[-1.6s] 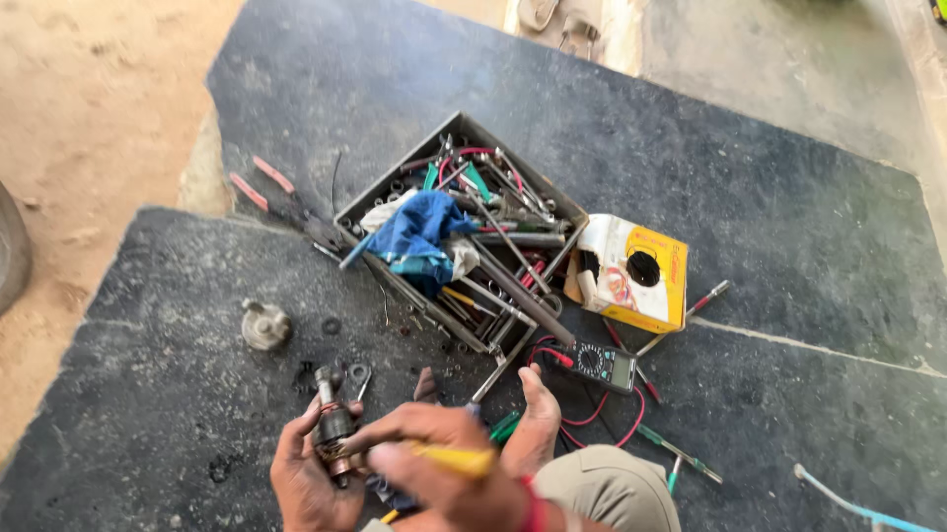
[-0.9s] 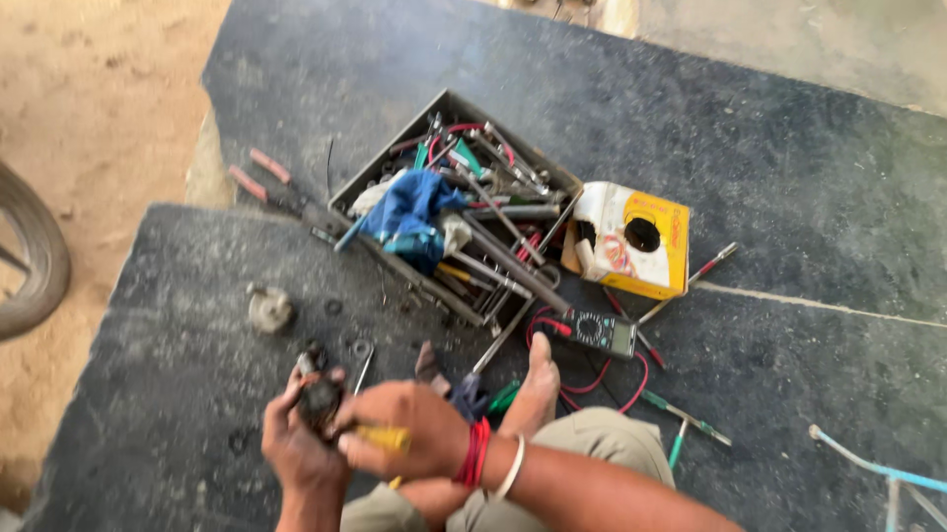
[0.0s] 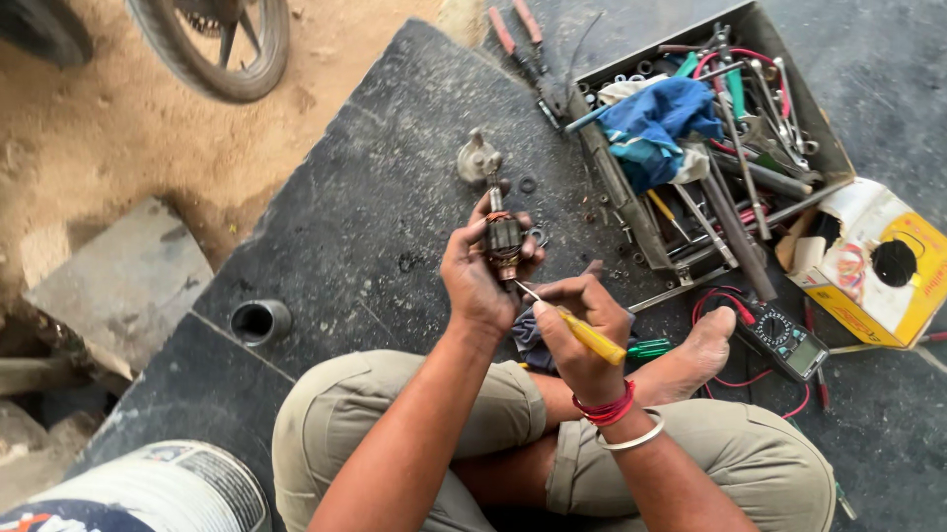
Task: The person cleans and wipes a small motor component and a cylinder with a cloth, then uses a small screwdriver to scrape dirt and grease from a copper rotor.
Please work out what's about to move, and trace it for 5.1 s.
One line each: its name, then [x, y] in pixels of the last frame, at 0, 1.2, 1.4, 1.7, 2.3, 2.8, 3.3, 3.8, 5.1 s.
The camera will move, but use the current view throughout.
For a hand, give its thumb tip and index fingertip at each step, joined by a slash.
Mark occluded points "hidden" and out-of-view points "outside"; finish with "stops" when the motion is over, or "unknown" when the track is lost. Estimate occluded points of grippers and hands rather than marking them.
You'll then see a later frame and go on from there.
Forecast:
small yellow-handled screwdriver: [577, 328] [608, 316] [583, 326] [574, 326] [585, 334] [577, 326] [584, 344] stops
left hand: [477, 223]/[498, 186] [469, 202]/[494, 177] [473, 206]/[503, 189] [472, 206]/[505, 197] [467, 206]/[502, 206] [464, 207]/[504, 202] [461, 210]/[500, 205] [464, 206]/[506, 215] [470, 212]/[510, 218]
right hand: [542, 302]/[545, 293] [569, 294]/[570, 277] [546, 299]/[550, 280] [534, 306]/[543, 288] [545, 322]/[542, 309] [539, 308]/[538, 290] [541, 328]/[537, 319] [540, 310]/[539, 296] [543, 315]/[542, 301]

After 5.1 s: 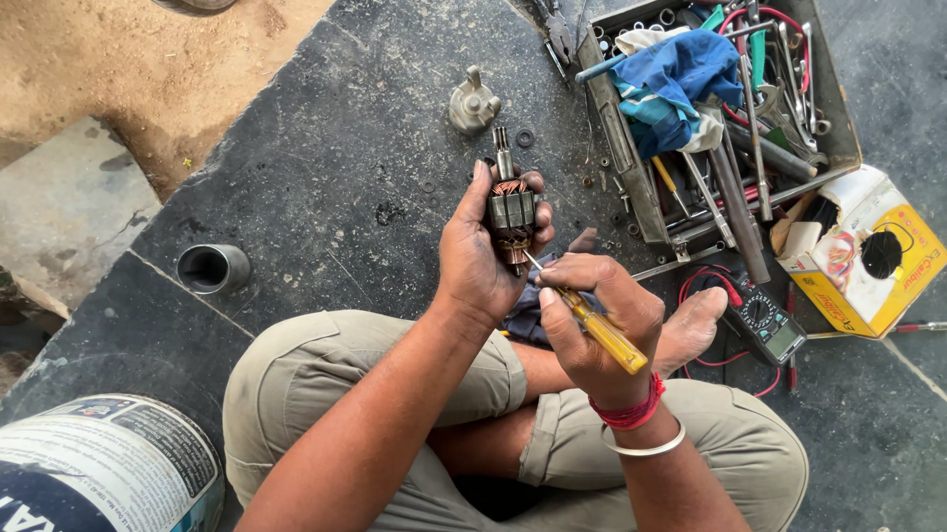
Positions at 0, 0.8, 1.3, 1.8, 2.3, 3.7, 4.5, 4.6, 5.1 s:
left hand: [472, 166]/[518, 177] [470, 169]/[512, 174] [463, 172]/[504, 176] [455, 165]/[496, 179] [454, 157]/[494, 179] [473, 159]/[507, 170] [477, 162]/[512, 172] [470, 160]/[507, 170] [479, 163]/[515, 180]
right hand: [550, 290]/[552, 274] [555, 291]/[558, 276] [542, 294]/[545, 282] [542, 289]/[549, 272] [542, 305]/[542, 301] [557, 295]/[555, 280] [542, 292]/[546, 274] [539, 313]/[541, 304] [543, 295]/[549, 278]

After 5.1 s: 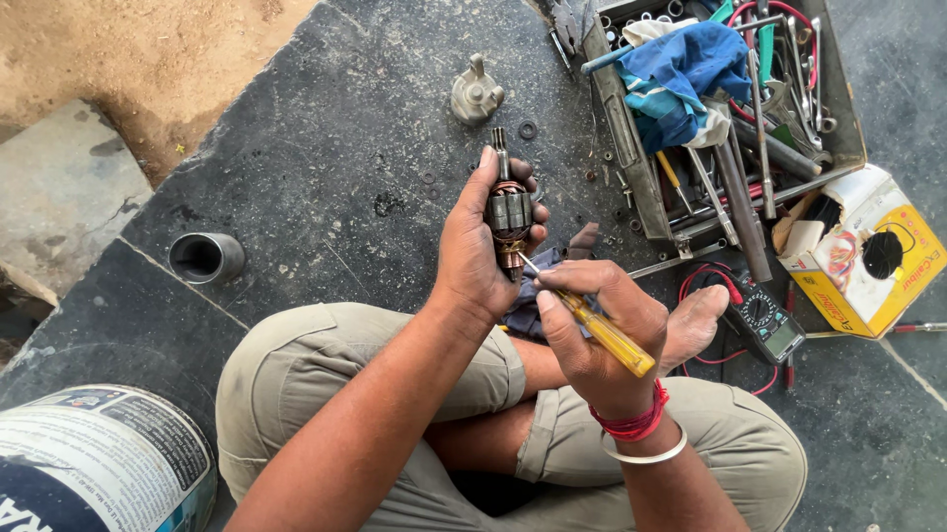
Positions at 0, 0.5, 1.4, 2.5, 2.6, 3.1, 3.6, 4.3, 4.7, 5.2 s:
left hand: [482, 154]/[519, 173] [478, 157]/[515, 171] [468, 160]/[506, 168] [469, 159]/[506, 174] [467, 161]/[504, 175] [467, 158]/[499, 174] [465, 161]/[502, 175] [465, 157]/[504, 165] [473, 161]/[515, 170] [456, 157]/[498, 159]

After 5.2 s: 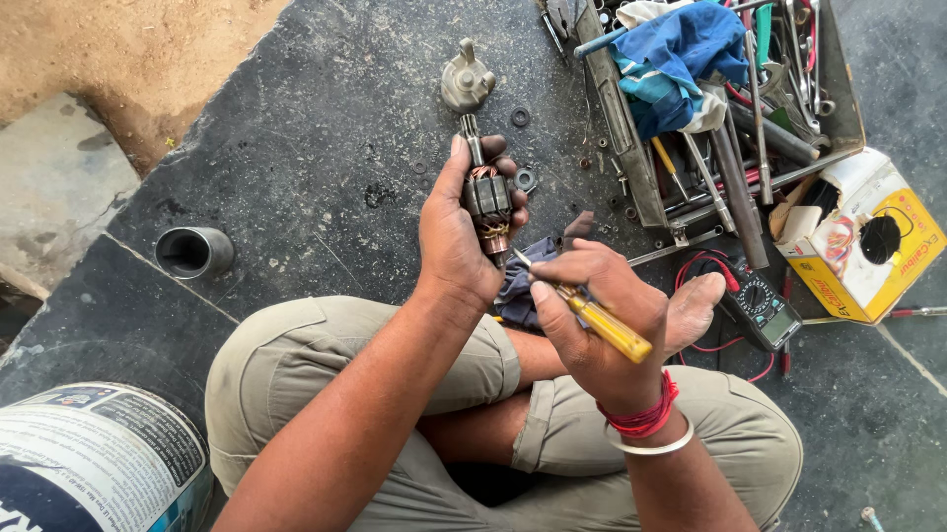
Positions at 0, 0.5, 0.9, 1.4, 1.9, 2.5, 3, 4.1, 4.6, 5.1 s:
copper-wound motor rotor: [487, 195] [499, 203] [498, 202] [495, 202] [495, 202] [492, 202] [493, 200] [472, 188] [455, 190] [518, 193]
small yellow-handled screwdriver: [590, 312] [580, 308] [581, 307] [603, 309] [572, 313] [573, 312] [590, 329] [575, 279] [515, 299] [549, 316]
left hand: [454, 146]/[497, 148] [469, 151]/[512, 156] [468, 154]/[509, 156] [458, 143]/[492, 155] [459, 148]/[494, 156] [455, 146]/[490, 152] [455, 146]/[490, 152] [435, 136]/[475, 144] [444, 160]/[454, 158] [518, 169]/[502, 156]
right hand: [541, 287]/[546, 272] [533, 285]/[541, 265] [535, 283]/[542, 260] [553, 287]/[557, 266] [528, 290]/[535, 267] [529, 296]/[535, 267] [546, 301]/[545, 288] [541, 282]/[558, 276] [530, 282]/[534, 267] [529, 238]/[530, 245]

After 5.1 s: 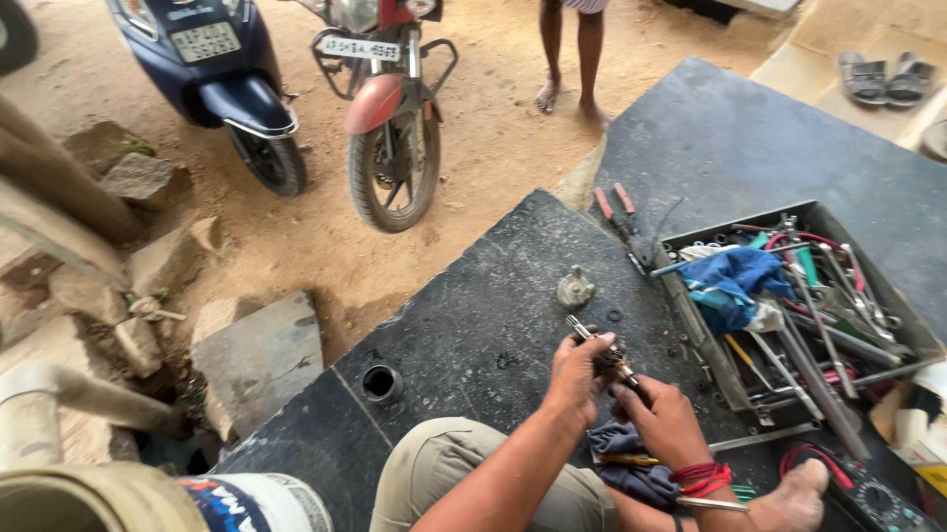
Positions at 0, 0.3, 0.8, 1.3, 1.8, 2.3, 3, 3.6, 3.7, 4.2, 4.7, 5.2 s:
copper-wound motor rotor: [607, 356] [594, 353] [551, 325] [555, 325] [558, 323] [584, 331] [656, 376] [653, 362] [662, 365] [647, 365] [640, 370] [640, 370]
round black motor end cap: hidden hidden [566, 407] [566, 407] [566, 407] [566, 407] [566, 407] [566, 407] [566, 407] [566, 407] [576, 374] [581, 329]
left hand: [606, 338]/[594, 330] [587, 331]/[584, 333] [536, 304]/[527, 314] [538, 302]/[542, 312] [543, 300]/[555, 311] [588, 313]/[554, 312] [647, 356]/[656, 353] [546, 301]/[546, 301] [532, 291]/[535, 292] [508, 282]/[530, 278] [543, 290]/[551, 290] [562, 303]/[587, 313]
right hand: [617, 389]/[620, 398] [629, 382]/[634, 378] outside/[933, 326] outside/[937, 333] outside/[912, 338] [869, 358]/[836, 321] [646, 384]/[665, 357] [632, 374]/[667, 363] [640, 372]/[676, 363] [622, 363]/[650, 335] [561, 389]/[572, 345] [630, 370]/[663, 364]

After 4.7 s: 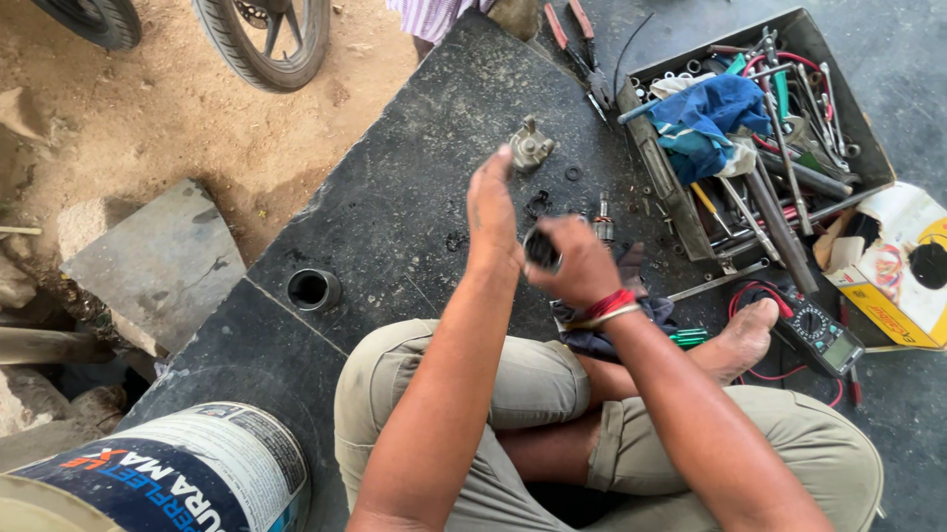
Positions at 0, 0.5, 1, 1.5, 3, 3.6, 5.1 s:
dark blue-grey cloth: [599, 328] [599, 328] [620, 320] [894, 340] [672, 254] [668, 228] [620, 253]
round black motor end cap: [542, 248] [544, 197] [541, 192] [557, 184] hidden [585, 220] hidden
left hand: [500, 154]/[508, 154] [522, 168]/[552, 178] [522, 164]/[548, 175] [536, 170]/[564, 167] [592, 214]/[619, 223] [564, 191]/[610, 205] [571, 205]/[590, 195]
right hand: [527, 268]/[537, 217] [599, 237]/[632, 227] [642, 312]/[643, 297] outside [642, 252]/[640, 221] [712, 213]/[701, 193] [595, 259]/[604, 221]

